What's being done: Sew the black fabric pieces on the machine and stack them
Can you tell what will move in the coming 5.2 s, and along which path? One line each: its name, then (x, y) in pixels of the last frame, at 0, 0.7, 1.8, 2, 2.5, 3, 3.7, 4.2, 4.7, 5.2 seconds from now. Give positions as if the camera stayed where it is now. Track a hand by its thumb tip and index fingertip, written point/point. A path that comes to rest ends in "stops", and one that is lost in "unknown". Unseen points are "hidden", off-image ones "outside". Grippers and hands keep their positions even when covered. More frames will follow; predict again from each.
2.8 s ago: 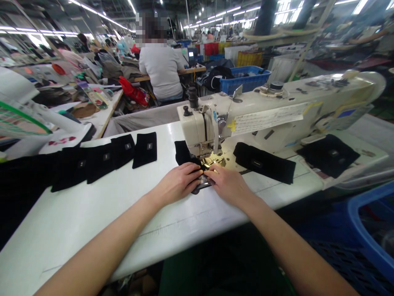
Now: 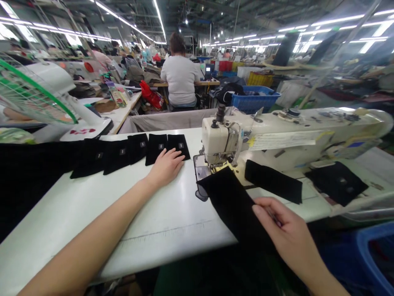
black fabric piece with label: (178, 147) (190, 147) stops
black fabric piece with label: (237, 207) (220, 265) (209, 212) (209, 209) (209, 206) (208, 205) (208, 195) (206, 183) (203, 172) (199, 161)
left hand: (186, 162)/(189, 160) (233, 228)/(235, 205) (212, 180)/(212, 181) (212, 177)/(212, 178) (212, 176)/(214, 176) (211, 175)/(213, 175) (222, 240)/(226, 229) (219, 225)/(223, 213) (215, 203)/(219, 195) (212, 185)/(215, 179)
right hand: (256, 207)/(252, 208) (245, 252)/(239, 248) (236, 240)/(224, 234) (237, 234)/(225, 230) (239, 237)/(224, 229) (238, 237)/(222, 228) (235, 235)/(224, 228) (230, 218)/(221, 211) (223, 196)/(218, 193) (223, 190)/(217, 186)

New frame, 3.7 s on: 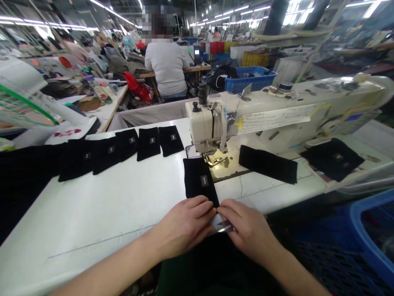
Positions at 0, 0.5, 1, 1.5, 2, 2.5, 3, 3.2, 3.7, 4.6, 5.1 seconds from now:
black fabric piece with label: (200, 185) (197, 173) (194, 162) (189, 152) (188, 148) (189, 148) (176, 132) (160, 131) stops
black fabric piece with label: (268, 164) (268, 164) (268, 164) (268, 164) (268, 164) (268, 161) (267, 155) (265, 154) (276, 149) (198, 202) (201, 198)
left hand: (214, 227)/(219, 216) (211, 212)/(216, 201) (207, 192)/(211, 183) (203, 175)/(207, 168) (202, 170)/(206, 164) (194, 155)/(195, 157) (170, 131)/(164, 134) (162, 127)/(153, 125) (242, 193)/(261, 177) (202, 165)/(200, 167) (203, 164)/(201, 166)
right hand: (228, 220)/(217, 215) (224, 204)/(214, 199) (216, 184)/(211, 181) (215, 179)/(210, 175) (232, 180)/(224, 175) (256, 169)/(252, 167) (269, 163)/(264, 162) (275, 163)/(269, 164) (290, 166)/(282, 161) (224, 230)/(210, 217) (230, 219)/(216, 212)

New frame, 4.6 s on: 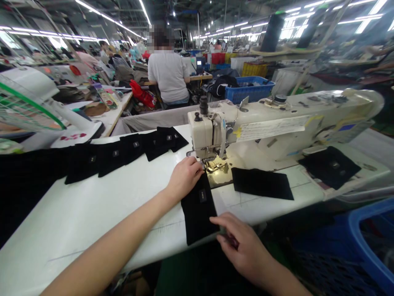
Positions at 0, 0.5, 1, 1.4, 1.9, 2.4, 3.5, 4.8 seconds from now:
black fabric piece with label: (198, 207) (201, 203) (201, 203) (201, 200) (200, 191) (199, 182) (193, 163) (189, 150)
left hand: (202, 171)/(201, 172) (204, 170)/(201, 172) (204, 171)/(202, 173) (203, 170)/(202, 171) (214, 229)/(217, 222) (213, 224)/(216, 210) (205, 188)/(209, 181) (199, 165)/(202, 160)
right hand: (223, 237)/(209, 223) (229, 225)/(215, 218) (227, 225)/(215, 218) (228, 225)/(215, 216) (231, 230)/(217, 219) (229, 218)/(215, 209) (221, 188)/(214, 185) (260, 192)/(253, 190)

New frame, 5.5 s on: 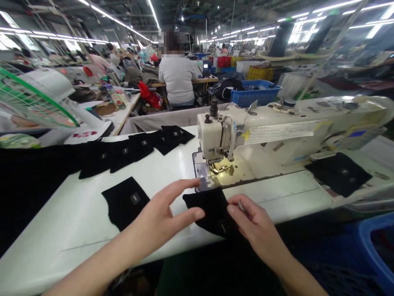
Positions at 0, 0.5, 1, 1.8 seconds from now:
black fabric piece with label: (212, 212) (206, 208) (208, 204) (207, 201)
left hand: (198, 202)/(195, 185) (206, 171)/(207, 175) (209, 175)/(210, 176) (209, 172)/(211, 172)
right hand: (227, 204)/(226, 211) (227, 220)/(222, 214) (231, 228)/(221, 223) (229, 223)/(221, 224)

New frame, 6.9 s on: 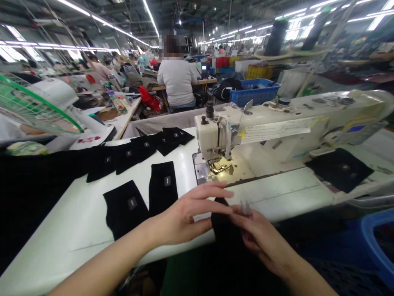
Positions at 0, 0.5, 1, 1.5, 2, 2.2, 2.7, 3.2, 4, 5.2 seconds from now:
black fabric piece with label: (229, 238) (210, 214) (207, 204) (208, 203) (208, 199) (208, 199) (207, 198) (206, 189) (204, 178) (195, 156)
left hand: (217, 218)/(234, 212) (211, 182)/(211, 181) (207, 171)/(210, 172) (211, 175)/(211, 177) (210, 172)/(211, 173) (209, 172)/(211, 171) (208, 171)/(210, 171) (219, 229)/(225, 223) (217, 212)/(221, 202) (210, 177)/(212, 172)
right hand: (226, 211)/(224, 217) (228, 220)/(225, 220) (226, 219)/(224, 221) (236, 227)/(222, 224) (232, 222)/(222, 221) (233, 223)/(222, 222) (231, 220)/(221, 221) (240, 231)/(223, 219) (227, 210)/(220, 205) (221, 188)/(217, 185)

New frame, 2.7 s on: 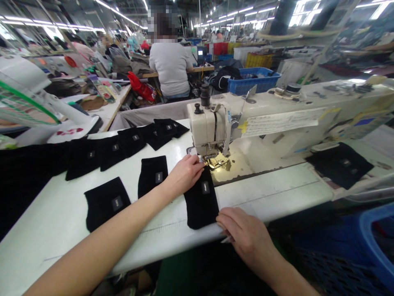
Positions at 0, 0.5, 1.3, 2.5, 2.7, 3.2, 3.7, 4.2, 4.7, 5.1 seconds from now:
black fabric piece with label: (153, 176) (153, 176) (153, 176) (153, 176) (153, 176) (153, 176) (153, 176) (153, 176) (146, 199) (131, 197)
black fabric piece with label: (201, 197) (200, 188) (198, 176) (189, 152) (187, 149) (187, 149) (183, 163) (174, 182) (148, 197) (121, 201)
left hand: (203, 168)/(205, 168) (214, 233)/(221, 225) (212, 214)/(216, 202) (205, 175)/(207, 168) (204, 172)/(206, 166) (203, 171)/(206, 166) (194, 188)/(201, 179) (183, 212)/(192, 203) (155, 231)/(157, 216) (120, 242)/(129, 234)
right hand: (227, 222)/(217, 223) (236, 233)/(219, 220) (223, 210)/(215, 205) (217, 186)/(213, 183) (219, 187)/(214, 184) (226, 193)/(215, 185) (222, 195)/(220, 194) (172, 165)/(170, 158) (147, 168)/(149, 166) (113, 173)/(108, 169)

